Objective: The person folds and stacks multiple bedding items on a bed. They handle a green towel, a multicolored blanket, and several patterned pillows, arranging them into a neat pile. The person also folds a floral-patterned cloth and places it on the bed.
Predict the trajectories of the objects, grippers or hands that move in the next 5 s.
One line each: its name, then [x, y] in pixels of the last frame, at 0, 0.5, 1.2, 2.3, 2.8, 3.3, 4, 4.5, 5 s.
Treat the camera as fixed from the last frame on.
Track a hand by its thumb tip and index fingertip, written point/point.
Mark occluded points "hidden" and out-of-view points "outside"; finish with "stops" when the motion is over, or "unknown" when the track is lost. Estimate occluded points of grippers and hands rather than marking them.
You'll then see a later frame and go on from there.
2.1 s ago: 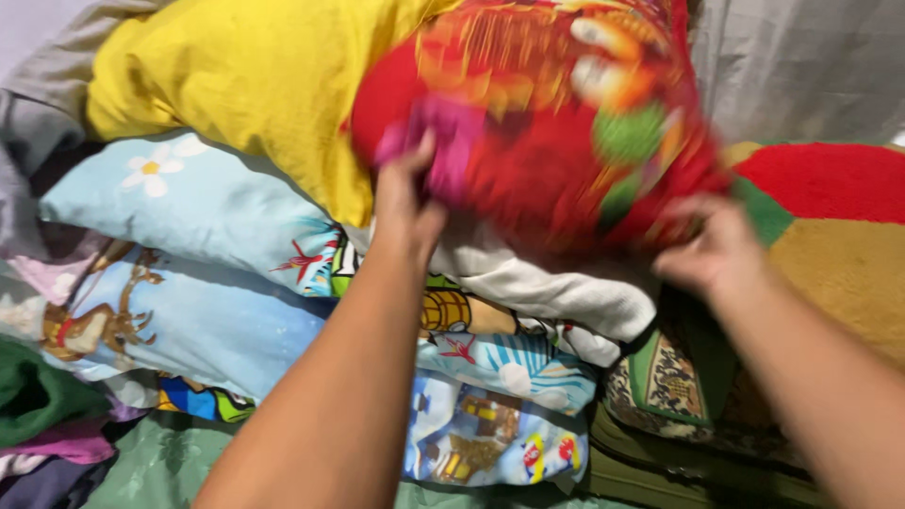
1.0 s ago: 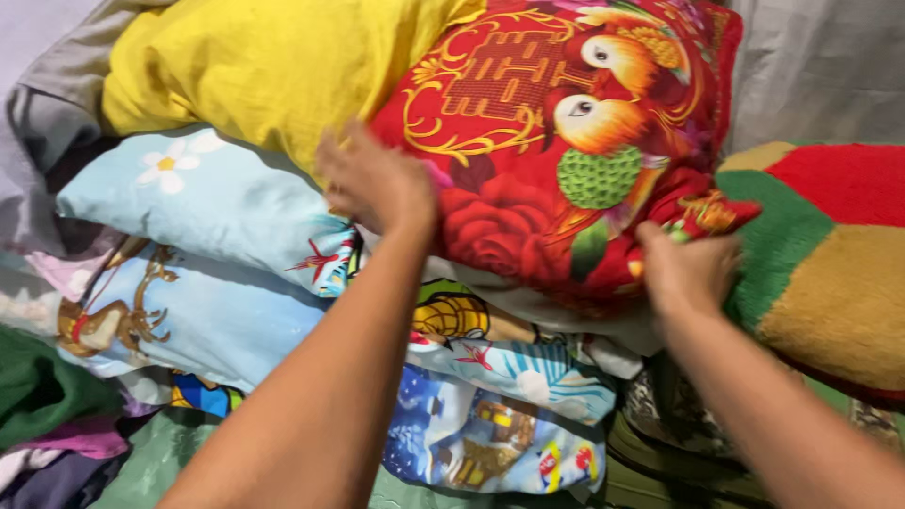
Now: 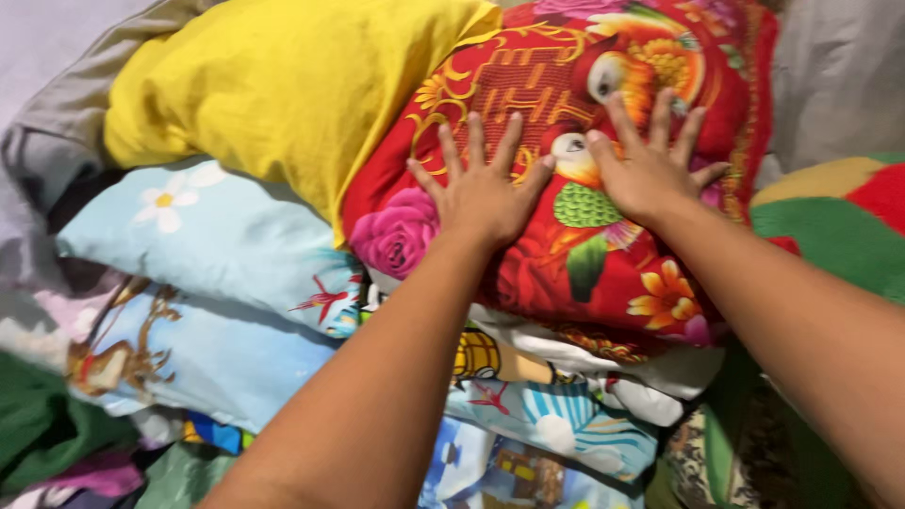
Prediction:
red pillow with birds and roses: [566, 163] [559, 171] [555, 188] [536, 183] [516, 183] [537, 174] [627, 174] [636, 176] [553, 191]
white pillow: [580, 353] [580, 353] [499, 308] [475, 316] [354, 279] stops
left hand: [556, 163]/[518, 113] [530, 185]/[499, 131] [365, 241]/[369, 250] [359, 244]/[329, 240] [443, 193]/[394, 148] [441, 203]/[388, 170] [506, 165]/[467, 118] [482, 173]/[425, 141] [334, 222]/[311, 215]
right hand: [591, 139]/[618, 95] [563, 198]/[582, 150] [517, 283]/[493, 189] [531, 258]/[502, 193] [515, 296]/[542, 193] [546, 278]/[567, 194] [588, 171]/[617, 115] [582, 165]/[611, 110] [560, 160]/[598, 121]

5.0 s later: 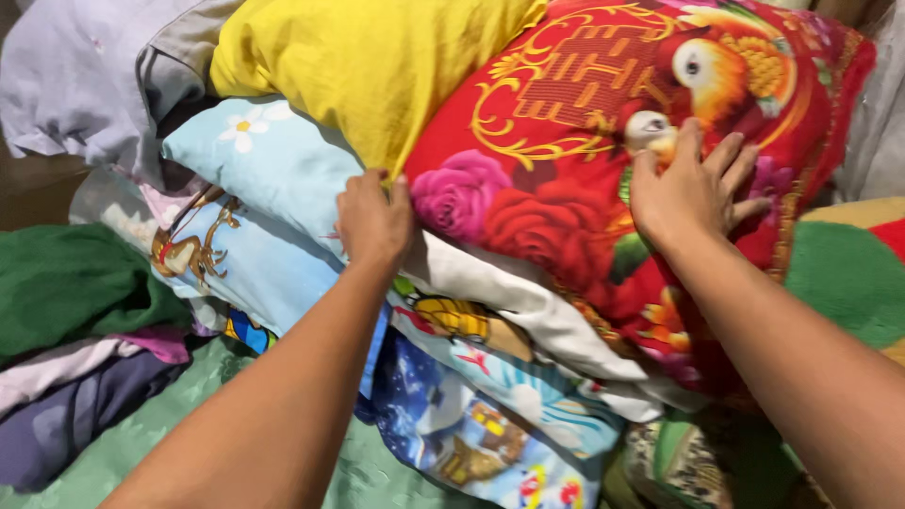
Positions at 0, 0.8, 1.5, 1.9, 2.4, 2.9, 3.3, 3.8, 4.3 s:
red pillow with birds and roses: [629, 177] [325, 79] [325, 79] [325, 79] [325, 79] [325, 79] [325, 79] [325, 79] [391, 77]
yellow pillow: [361, 64] [339, 46] [368, 60] [361, 77] [376, 80] [384, 81] [390, 86] [356, 64] [345, 60]
left hand: [404, 180]/[385, 171] [282, 111]/[219, 41] [303, 63]/[314, 48] [373, 102]/[349, 45] [372, 103]/[353, 49] [375, 97]/[354, 42] [397, 113]/[375, 48] [406, 101]/[383, 42] [456, 122]/[464, 85]
right hand: [644, 151]/[696, 116] [383, 106]/[369, 33] [386, 117]/[395, 73] [413, 52]/[441, 0] [476, 63]/[495, 49] [487, 44]/[504, 37] [499, 57]/[518, 67] [481, 40]/outside [498, 87]/[540, 45]

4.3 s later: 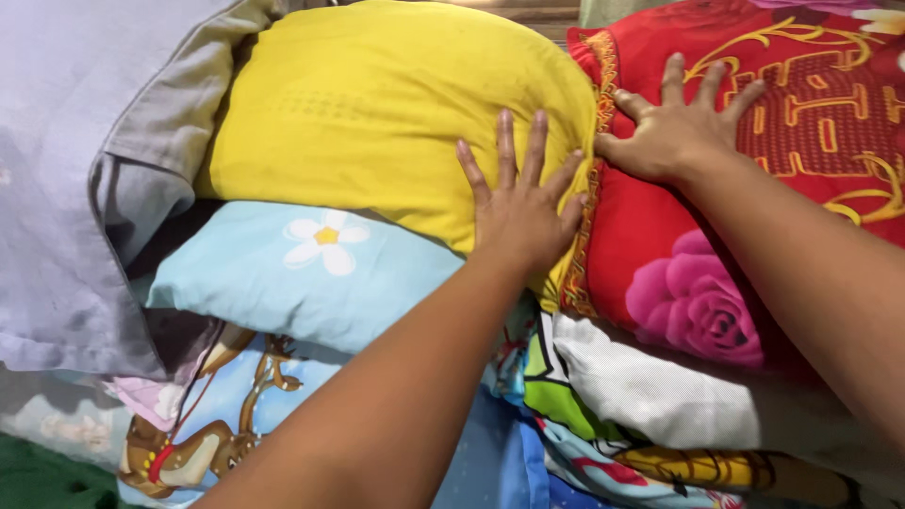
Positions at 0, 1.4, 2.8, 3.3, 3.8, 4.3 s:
red pillow with birds and roses: [749, 184] [877, 214] outside [856, 227] [903, 240] [883, 244]
left hand: [589, 196]/[580, 148] [707, 194]/[612, 162] [702, 100]/[695, 12] [711, 124]/[671, 84] [787, 181]/[705, 122] [726, 190]/[697, 145]
right hand: [592, 142]/[621, 89] outside [878, 69]/outside [767, 98]/[806, 51] [796, 112]/[833, 66] [763, 157]/[799, 102]

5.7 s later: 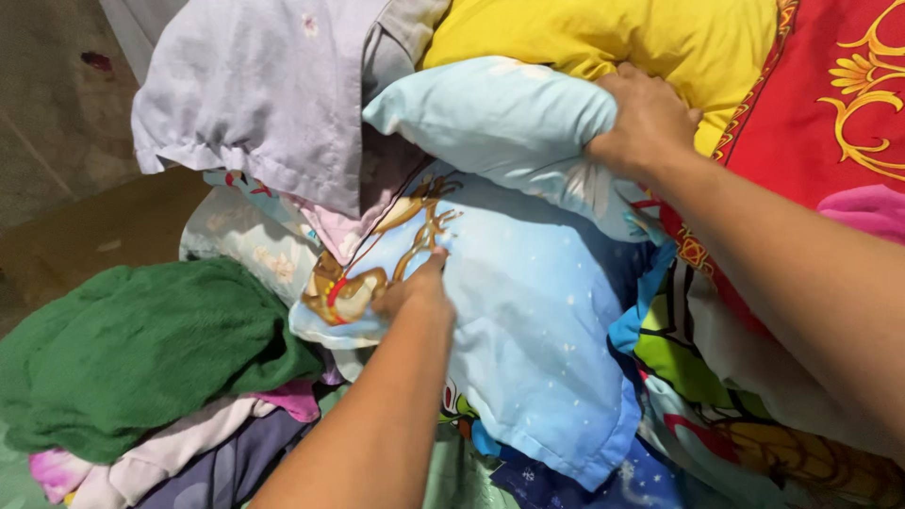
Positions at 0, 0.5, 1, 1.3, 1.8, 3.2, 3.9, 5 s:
red pillow with birds and roses: [820, 141] [820, 141] [820, 141] [820, 141] [820, 141] outside outside outside
light blue daisy pillow: [509, 127] [491, 160] [507, 107] [486, 159] [501, 156] [511, 168] stops
blue reindeer pillow: [488, 304] [489, 300] [503, 260] [495, 293] [512, 321] [430, 284] stops
left hand: [452, 244]/[387, 266] [477, 236]/[415, 236] [484, 164]/[485, 162] [463, 201]/[469, 201] [483, 206]/[415, 224] outside outside/[750, 214] outside/[810, 288]
right hand: [598, 147]/[596, 91] [561, 225]/[575, 163] [594, 116]/[602, 73] [546, 235]/[574, 137] [556, 282]/[532, 192] outside outside outside

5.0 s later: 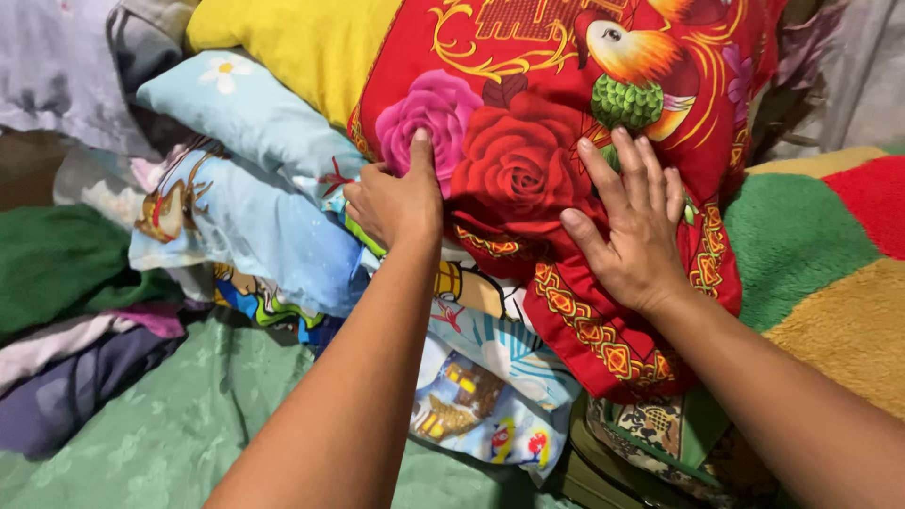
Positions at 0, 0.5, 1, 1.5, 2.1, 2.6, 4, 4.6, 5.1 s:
red pillow with birds and roses: [566, 141] [538, 129] [535, 105] [542, 96] [573, 86] [558, 82] [558, 109] stops
light blue starfish pillow: [502, 351] [502, 351] [502, 351] [502, 351] [502, 351] [502, 351] [520, 338] [527, 325] [511, 320]
left hand: [424, 134]/[381, 171] [447, 67]/[399, 53] [444, 97]/[383, 125] [465, 26]/[430, 45] [508, 93]/[448, 119] [460, 144]/[389, 144] [426, 222]/[431, 230] [444, 216]/[438, 210] [394, 187]/[378, 207]
right hand: [566, 218]/[587, 146] [550, 249]/[595, 115] [608, 177]/[617, 79] [586, 192]/[655, 69] [712, 270]/[763, 204] [658, 268]/[743, 176] [508, 308]/[539, 201] [546, 284]/[565, 182] [515, 301]/[549, 210]

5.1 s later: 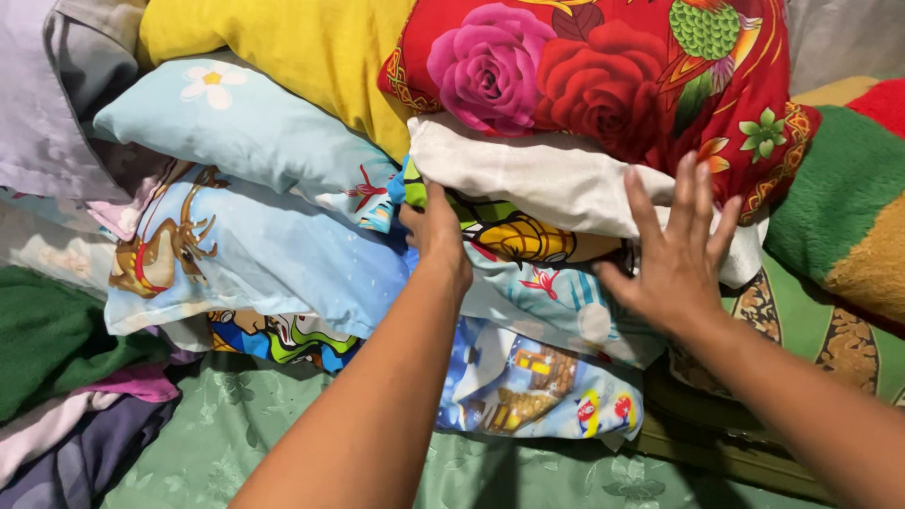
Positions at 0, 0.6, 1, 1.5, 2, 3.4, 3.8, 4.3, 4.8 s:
light blue daisy pillow: [247, 134] [247, 134] [247, 134] [247, 134] [247, 134] [247, 134] [239, 132] [242, 153] [220, 131]
light blue starfish pillow: [552, 300] [545, 298] [555, 304] [582, 307] [584, 310] [494, 305] stops
left hand: [433, 177]/[403, 206] [451, 194]/[407, 217] [490, 245]/[454, 259] [556, 276]/[497, 281] [562, 253]/[527, 263] [290, 200]/[252, 199] [223, 170]/[149, 127] [237, 197]/[221, 117] [261, 196]/[232, 106]
right hand: [597, 275]/[632, 171] [634, 298]/[623, 206] [657, 331]/[682, 240] [699, 375]/[753, 287] [702, 293]/[781, 238] [443, 211]/[471, 85] [452, 200]/[492, 83] [295, 180]/[297, 78] [302, 189]/[272, 102]

